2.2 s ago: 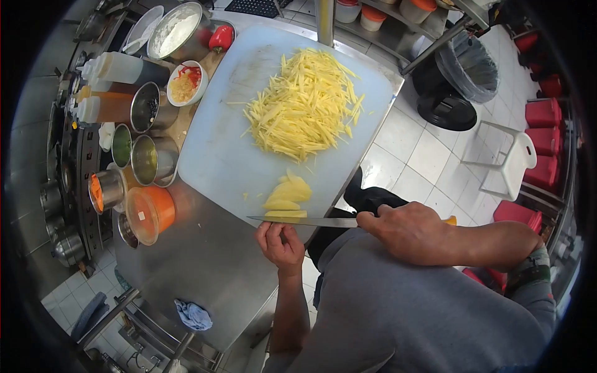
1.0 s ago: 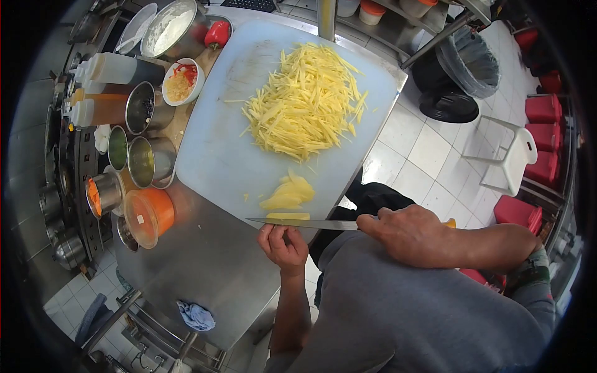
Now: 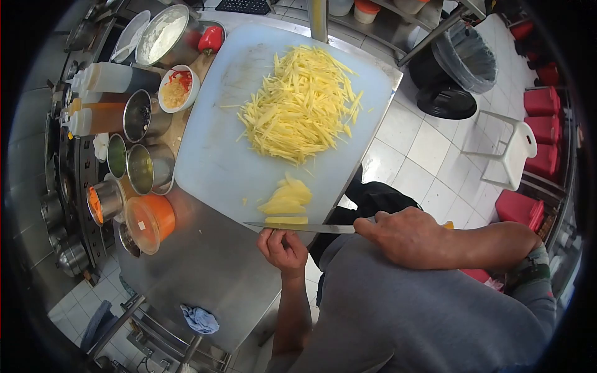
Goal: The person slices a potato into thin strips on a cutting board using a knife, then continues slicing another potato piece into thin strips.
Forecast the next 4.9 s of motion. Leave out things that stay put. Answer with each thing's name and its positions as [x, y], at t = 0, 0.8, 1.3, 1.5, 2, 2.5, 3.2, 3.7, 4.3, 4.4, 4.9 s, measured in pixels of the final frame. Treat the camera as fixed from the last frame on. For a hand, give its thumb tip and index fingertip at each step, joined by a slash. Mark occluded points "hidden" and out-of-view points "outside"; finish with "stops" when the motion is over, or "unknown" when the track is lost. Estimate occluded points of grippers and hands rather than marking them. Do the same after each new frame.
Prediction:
chef's knife with orange handle: [334, 228] [317, 221] [333, 229] [331, 229] [323, 227] [323, 221] [317, 201] [326, 225] [323, 227] [320, 227] [318, 229]
left hand: [285, 230]/[282, 226] [284, 230]/[281, 227] [284, 231]/[280, 229] [287, 231]/[282, 228] [287, 230]/[283, 228] [286, 231]/[279, 225] [284, 232]/[276, 221] [299, 240]/[274, 221] [304, 237]/[273, 217] [305, 238]/[272, 218] [308, 241]/[274, 221]
right hand: [382, 240]/[373, 229] [356, 234]/[347, 223] [381, 241]/[371, 230] [378, 240]/[368, 230] [365, 239]/[353, 228] [367, 232]/[358, 220] [347, 212]/[351, 203] [352, 237]/[358, 235] [348, 239]/[356, 238] [344, 240]/[352, 238] [337, 241]/[346, 240]

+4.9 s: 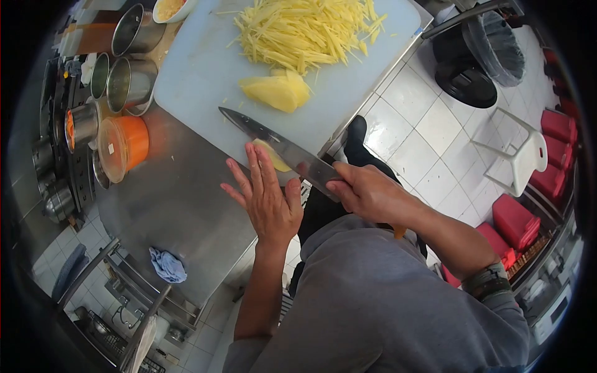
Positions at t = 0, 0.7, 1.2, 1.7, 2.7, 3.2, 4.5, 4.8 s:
chef's knife with orange handle: [310, 165] [306, 168] [301, 170] [300, 183] [395, 106] [396, 100] [362, 97] [368, 97]
stack of thin potato slices: [277, 90] [277, 90] [277, 90] [277, 90] [288, 88] [287, 90] [277, 112] [274, 115]
left hand: [295, 178]/[256, 147] [296, 182]/[258, 152] [299, 181]/[258, 153] [284, 176]/[242, 155] [316, 93]/[271, 57] [300, 88]/[271, 72] [300, 152]/[285, 112] [268, 173]/[246, 151]
right hand: [331, 183]/[342, 185] [324, 188]/[335, 188] [321, 193]/[333, 190] [332, 209]/[340, 203] [429, 153]/[436, 148] [439, 142]/[437, 131] [416, 133]/[415, 121] [420, 135]/[420, 123]

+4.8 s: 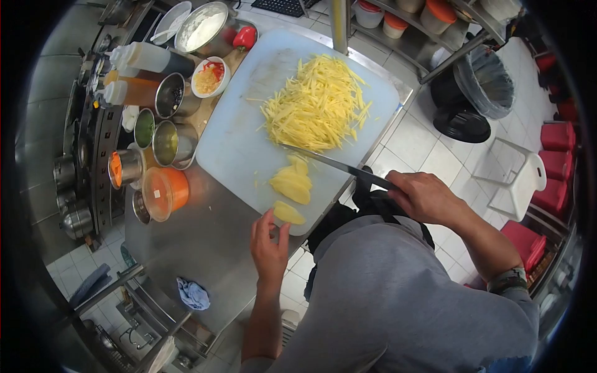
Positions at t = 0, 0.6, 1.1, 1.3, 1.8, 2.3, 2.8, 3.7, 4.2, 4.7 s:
chef's knife with orange handle: [356, 173] [353, 175] [361, 171] [345, 172] [342, 172] [334, 174] [331, 179] [334, 176] [328, 179] [322, 176]
peeled potato piece: [288, 214] [285, 197] hidden hidden hidden hidden hidden hidden hidden hidden
left hand: [287, 225]/[271, 209] [287, 205]/[268, 198] [306, 190]/[292, 171] [302, 179]/[299, 168] [302, 177]/[300, 168] [301, 178]/[300, 169] [301, 178]/[299, 172] [297, 183]/[296, 175] stops
right hand: [394, 197]/[394, 187] [389, 200]/[390, 190] [403, 194]/[396, 181] [380, 191]/[370, 176] [366, 193]/[361, 180] [361, 196]/[358, 185] [362, 200]/[357, 189] [362, 198]/[357, 183] [358, 200]/[352, 188] [361, 196]/[353, 183]

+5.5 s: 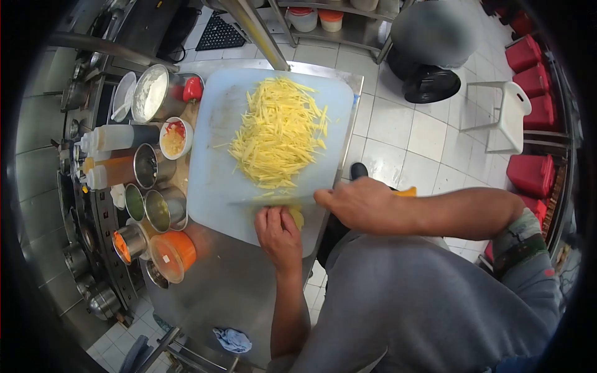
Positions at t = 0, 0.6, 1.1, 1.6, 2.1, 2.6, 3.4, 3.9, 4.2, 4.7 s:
chef's knife with orange handle: [310, 199] [308, 187] [322, 201] [318, 200] [310, 204] [307, 205] [321, 211] [307, 210] [313, 210] [318, 215]
left hand: [284, 210]/[280, 205] [254, 215]/[249, 209] [275, 232]/[271, 228] [286, 217]/[282, 208] [286, 217]/[282, 209] [286, 217]/[282, 210] [287, 221]/[283, 213] stops
right hand: [347, 210]/[337, 201] [351, 196]/[337, 188] [359, 207]/[349, 199] [355, 209]/[344, 197] [346, 210]/[335, 199] [339, 214]/[329, 204] [359, 220]/[346, 210] [339, 216]/[330, 207] [344, 223]/[335, 213] [358, 223]/[344, 214]

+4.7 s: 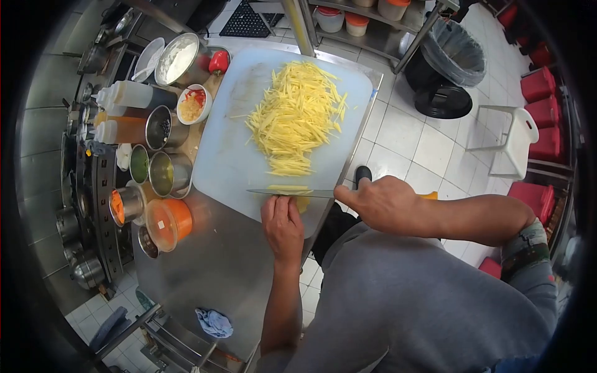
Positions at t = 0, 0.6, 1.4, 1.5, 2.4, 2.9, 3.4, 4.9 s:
chef's knife with orange handle: [326, 193] [317, 196] [314, 178] [313, 162] [321, 179] [316, 184] [317, 186] [314, 173]
right hand: [365, 206]/[352, 195] [345, 205]/[338, 195] [341, 187]/[328, 177] [342, 176]/[329, 166] [348, 197]/[338, 188] [347, 194]/[338, 184] [345, 193]/[338, 184] [335, 182]/[334, 173]

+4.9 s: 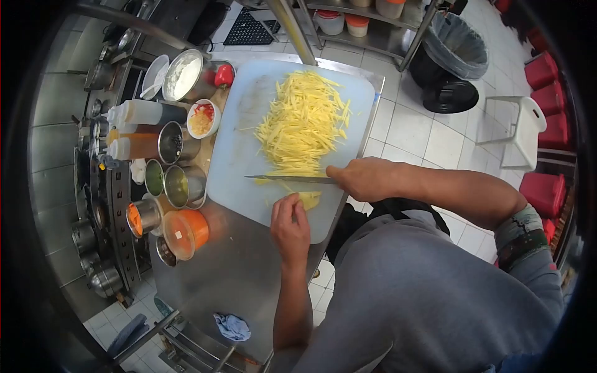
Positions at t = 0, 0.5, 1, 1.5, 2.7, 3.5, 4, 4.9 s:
chef's knife with orange handle: [323, 180] [325, 176] [321, 186] [317, 183] [321, 194] [319, 195] [325, 195] [326, 184]
left hand: [299, 203]/[297, 196] [280, 190]/[280, 186] [281, 193]/[281, 191] [281, 193]/[280, 188] [302, 205]/[300, 198] [302, 206]/[300, 202] [302, 207]/[300, 203] [310, 195]/[307, 189]
right hand: [344, 188]/[342, 179] [364, 186]/[351, 177] [354, 194]/[345, 186] [345, 192]/[335, 183] [353, 200]/[343, 192] [348, 199]/[339, 192] [351, 204]/[342, 196] [354, 189]/[341, 180]

